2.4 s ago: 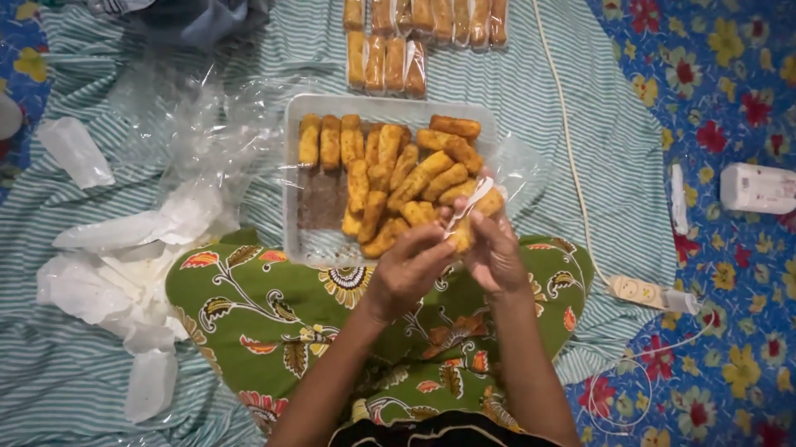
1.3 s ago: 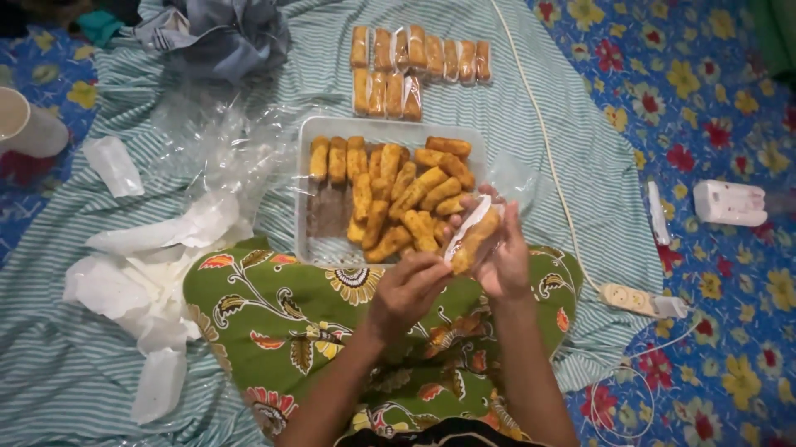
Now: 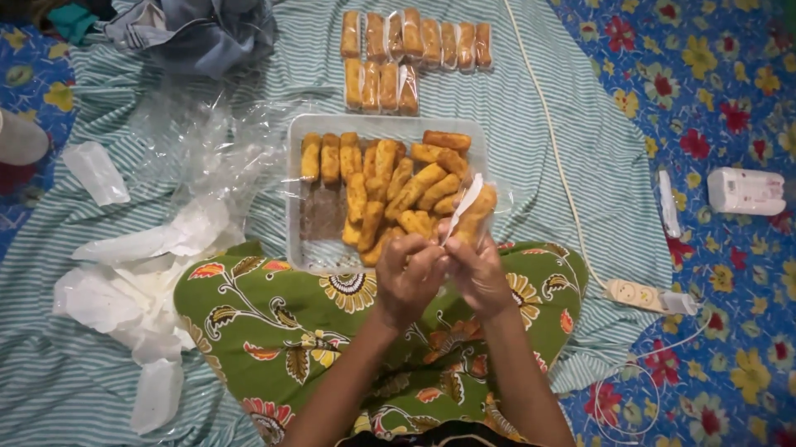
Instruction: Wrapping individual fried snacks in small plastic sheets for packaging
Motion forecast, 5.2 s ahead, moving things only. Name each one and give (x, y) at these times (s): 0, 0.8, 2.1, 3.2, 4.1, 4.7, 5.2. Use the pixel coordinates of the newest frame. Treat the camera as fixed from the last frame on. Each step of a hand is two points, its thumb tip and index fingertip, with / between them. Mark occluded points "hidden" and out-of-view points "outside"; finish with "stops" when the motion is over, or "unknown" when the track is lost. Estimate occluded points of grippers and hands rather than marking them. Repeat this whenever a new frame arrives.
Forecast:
fried snack in clear plastic wrapper: (473, 215) (463, 226) (448, 278) (404, 241) (408, 254) (414, 256) (414, 251)
left hand: (442, 253)/(438, 249) (454, 289)/(439, 281) (429, 262)/(433, 256) (372, 222)/(373, 224) (377, 231)/(378, 234) (378, 233)/(378, 240) (378, 225)/(381, 231)
right hand: (449, 240)/(454, 211) (446, 269)/(452, 234) (452, 317)/(436, 271) (450, 277)/(447, 233) (455, 257)/(455, 254) (464, 249)/(461, 249) (470, 235)/(462, 236)

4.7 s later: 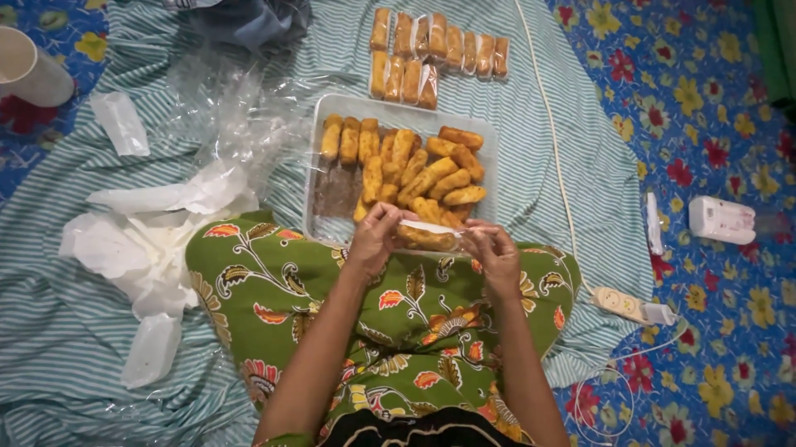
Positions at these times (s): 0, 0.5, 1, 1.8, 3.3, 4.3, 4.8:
left hand: (396, 210)/(394, 217) (397, 202)/(398, 209) (418, 211)/(418, 205) (395, 204)/(398, 207) (417, 208)/(406, 218) (415, 211)/(401, 213) (399, 222)/(399, 206)
right hand: (476, 231)/(473, 232) (481, 220)/(474, 221) (486, 218)/(480, 219) (458, 244)/(467, 215) (462, 214)/(465, 219) (427, 219)/(434, 218) (430, 218)/(435, 217)

